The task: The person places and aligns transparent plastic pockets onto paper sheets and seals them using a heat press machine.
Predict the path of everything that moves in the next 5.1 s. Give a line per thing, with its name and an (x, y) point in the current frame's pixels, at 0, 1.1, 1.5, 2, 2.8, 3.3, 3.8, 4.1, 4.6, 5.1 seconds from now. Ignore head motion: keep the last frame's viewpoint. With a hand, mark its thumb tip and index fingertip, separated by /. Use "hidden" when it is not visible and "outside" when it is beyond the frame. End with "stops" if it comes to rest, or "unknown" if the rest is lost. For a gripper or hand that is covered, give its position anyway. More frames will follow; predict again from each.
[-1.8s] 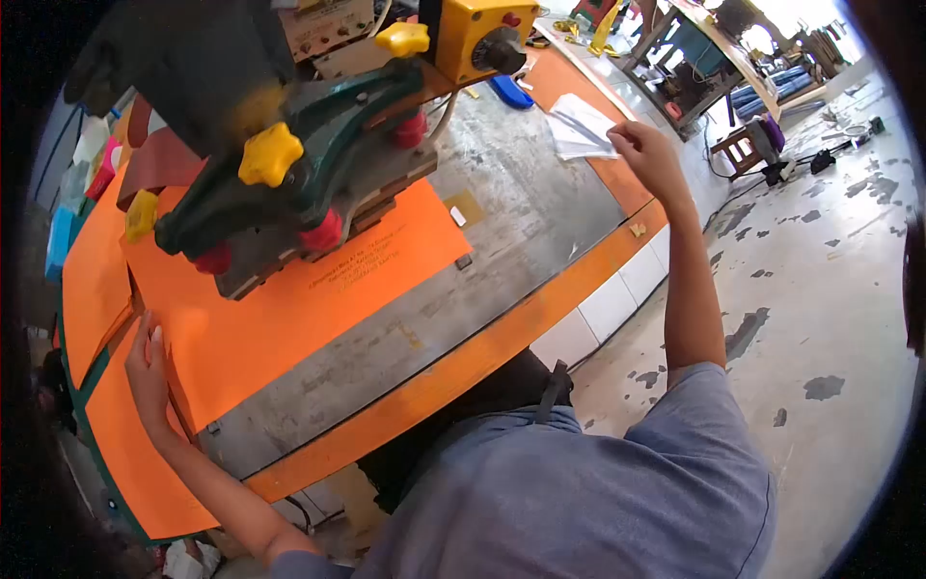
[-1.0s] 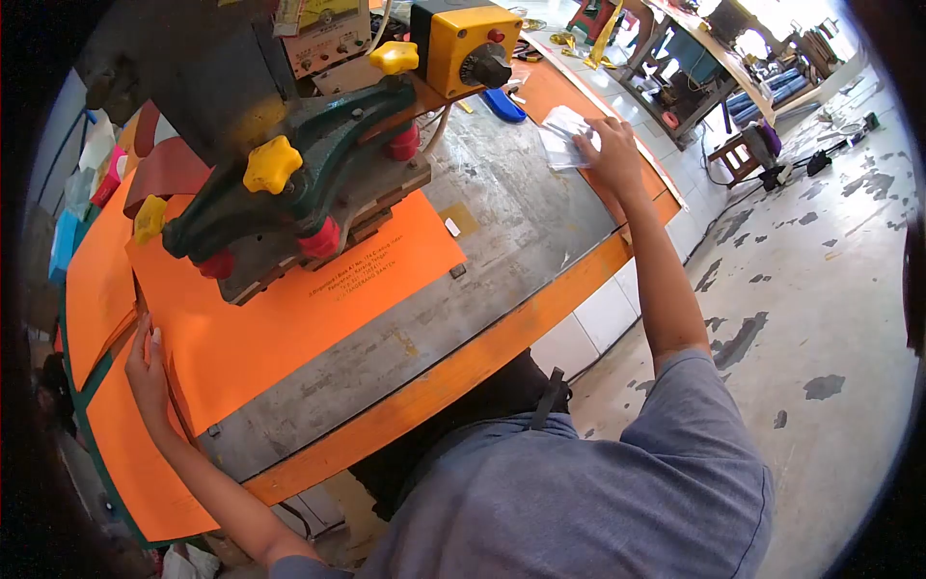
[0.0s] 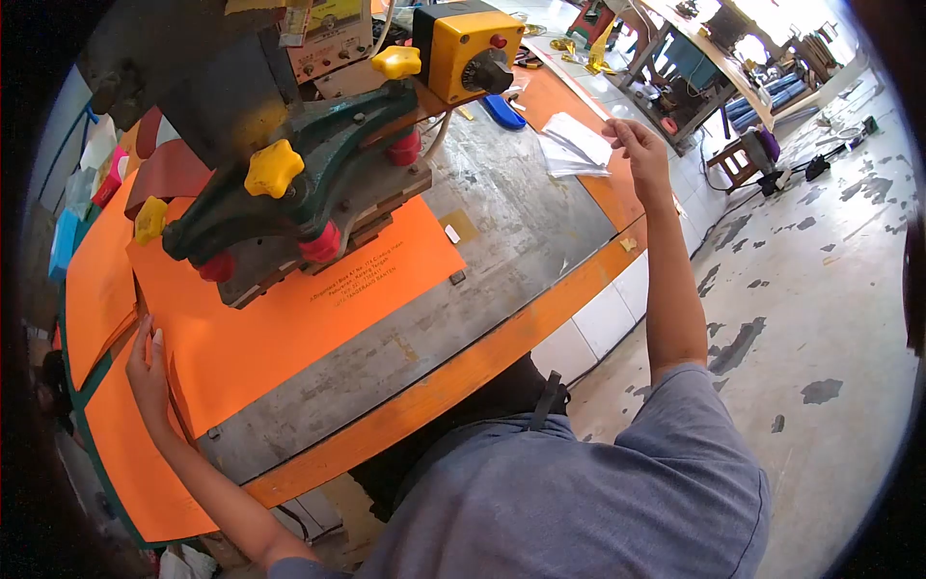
transparent plastic pocket: (599, 133) (404, 401) (395, 422) (401, 440) (404, 454) (407, 459) (416, 463) (420, 460) stops
right hand: (618, 123)/(608, 124) (413, 397)/(427, 382) (407, 415)/(413, 408) (418, 433)/(417, 422) (428, 457)/(425, 442) (430, 461)/(426, 446) (440, 466)/(432, 452) (443, 464)/(437, 449) (444, 458)/(436, 443) (447, 457)/(439, 442)

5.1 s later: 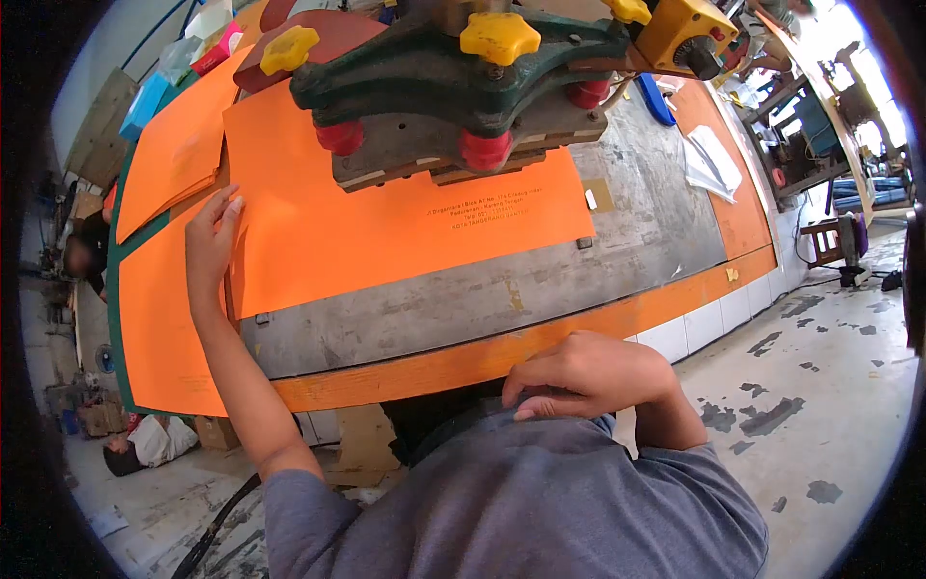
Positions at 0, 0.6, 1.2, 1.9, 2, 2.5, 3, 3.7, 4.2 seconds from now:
transparent plastic pocket: (499, 410) (497, 410) (485, 415) (492, 419) (494, 416) (498, 411) (500, 414) (517, 301) (497, 230)
right hand: (524, 419)/(517, 401) (520, 419)/(513, 402) (508, 426)/(500, 409) (515, 430)/(508, 411) (518, 426)/(512, 408) (522, 420)/(516, 406) (519, 420)/(512, 405) (517, 274)/(507, 243) (521, 224)/(528, 212)

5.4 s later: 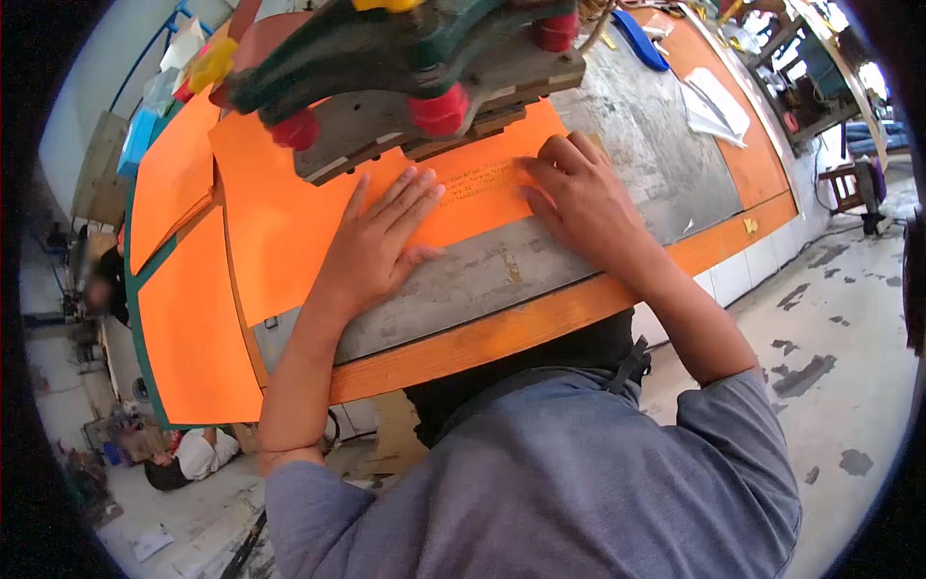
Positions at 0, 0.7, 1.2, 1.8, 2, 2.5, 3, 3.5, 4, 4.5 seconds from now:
orange printed paper sheet: (354, 188) (371, 177) (379, 175) (372, 170) (366, 165) (374, 167) (372, 167) (363, 166) (360, 192) (344, 194)
transparent plastic pocket: (477, 171) (469, 163) (472, 160) (469, 159) (464, 162) (465, 159) (463, 159) (460, 160) (450, 162) (449, 159)
left hand: (438, 253)/(435, 187) (445, 248)/(436, 180) (445, 246)/(435, 180) (434, 242)/(427, 177) (417, 231)/(410, 171) (416, 220)/(413, 169) (415, 219)/(411, 168) (412, 223)/(408, 167) (419, 237)/(406, 173) (418, 237)/(404, 172)
right hand: (524, 199)/(523, 169) (506, 211)/(509, 159) (505, 212)/(509, 156) (502, 213)/(512, 158) (498, 211)/(512, 161) (498, 212)/(506, 161) (498, 211)/(507, 165) (500, 212)/(509, 162) (501, 210)/(502, 153) (503, 208)/(503, 152)

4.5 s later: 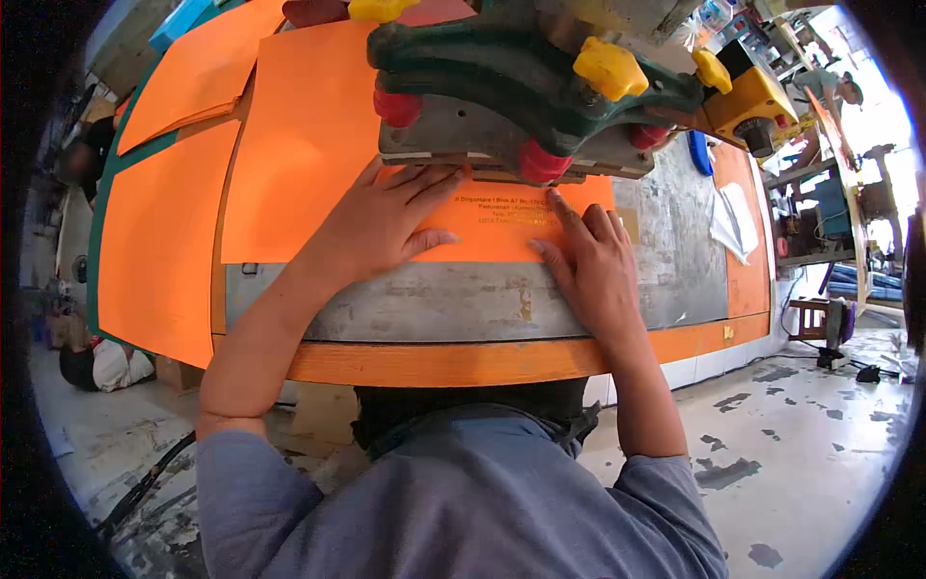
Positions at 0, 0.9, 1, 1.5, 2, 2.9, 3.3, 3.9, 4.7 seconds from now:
orange printed paper sheet: (383, 166) (363, 166) stops
left hand: (445, 242)/(457, 173) (442, 308)/(444, 257) (441, 314)/(440, 262) (443, 318)/(435, 268) (441, 318)/(436, 267) (440, 305)/(439, 263) (438, 297)/(438, 265) (437, 290)/(434, 264) (431, 283)/(452, 263)
right hand: (537, 247)/(557, 195) (552, 342)/(575, 351) (552, 349)/(575, 356) (549, 356)/(574, 361) stops

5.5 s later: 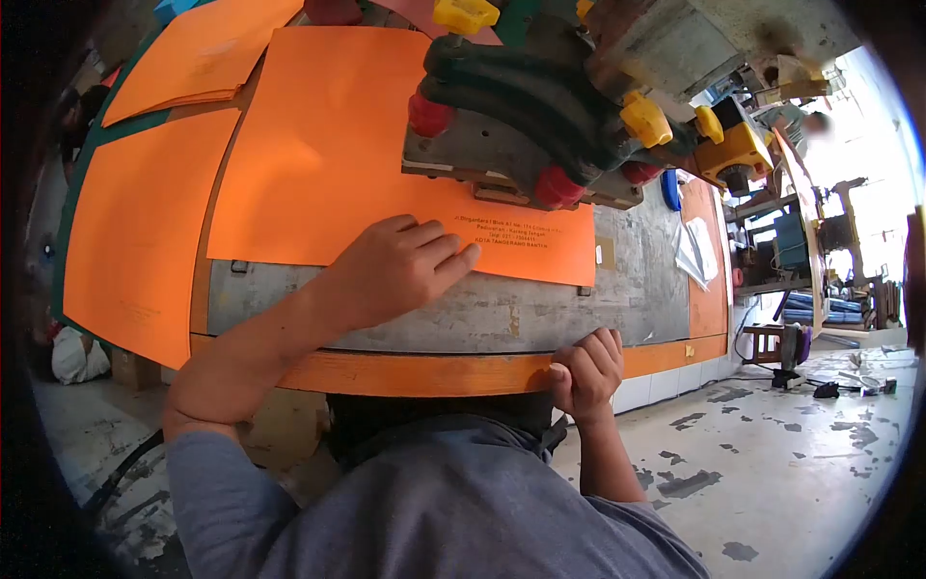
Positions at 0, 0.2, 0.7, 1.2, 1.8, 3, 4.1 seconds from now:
orange printed paper sheet: (383, 174) (387, 162) (418, 233) (419, 255) (419, 263) stops
transparent plastic pocket: hidden hidden (509, 273) (517, 294) (518, 291) (495, 297) (487, 297)
clear plastic offcut strip: hidden hidden hidden hidden hidden (458, 312) (753, 365)
left hand: (437, 274)/(464, 250) (433, 251)/(455, 227) (425, 352)/(443, 335) (506, 298)/(516, 263) (545, 280)/(534, 273) (451, 354)/(450, 348) (456, 333)/(459, 299)
right hand: (545, 360)/(560, 361) (548, 361)/(562, 360) (588, 361)/(592, 356) (528, 345)/(542, 308) (532, 350)/(545, 312) (452, 362)/(450, 332) (761, 377)/(749, 377)

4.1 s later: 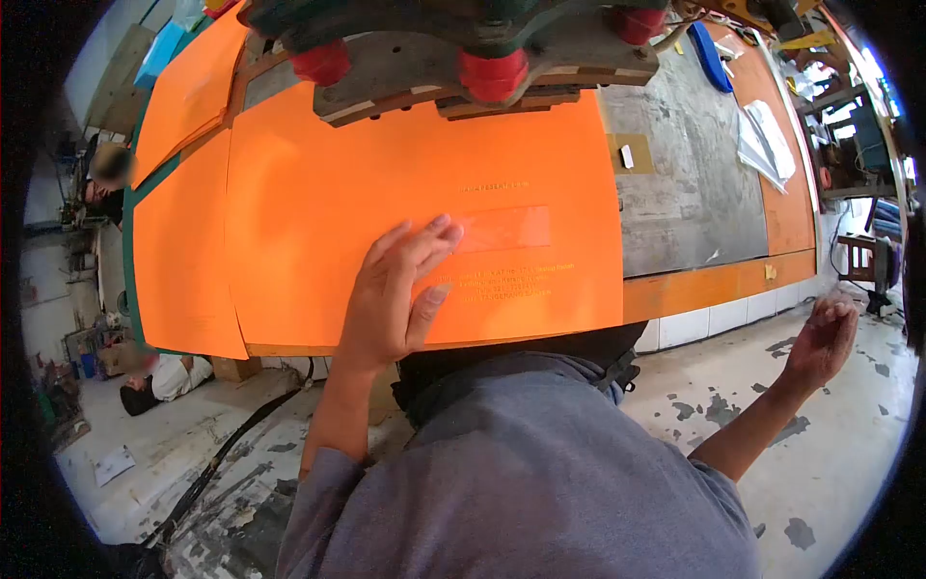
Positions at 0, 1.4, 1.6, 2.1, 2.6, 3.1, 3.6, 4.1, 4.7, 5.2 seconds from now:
left hand: (446, 282)/(442, 244) (427, 275)/(426, 254) (434, 276)/(430, 260) (430, 268)/(424, 233) (456, 282)/(444, 218) (461, 288)/(452, 220) (475, 304)/(472, 227) (481, 313)/(470, 226) (452, 289)/(429, 216) (435, 300)/(432, 237)
right hand: (852, 316)/(839, 315) (544, 262)/(557, 261) (547, 259)/(557, 257) (550, 262)/(553, 252) unknown

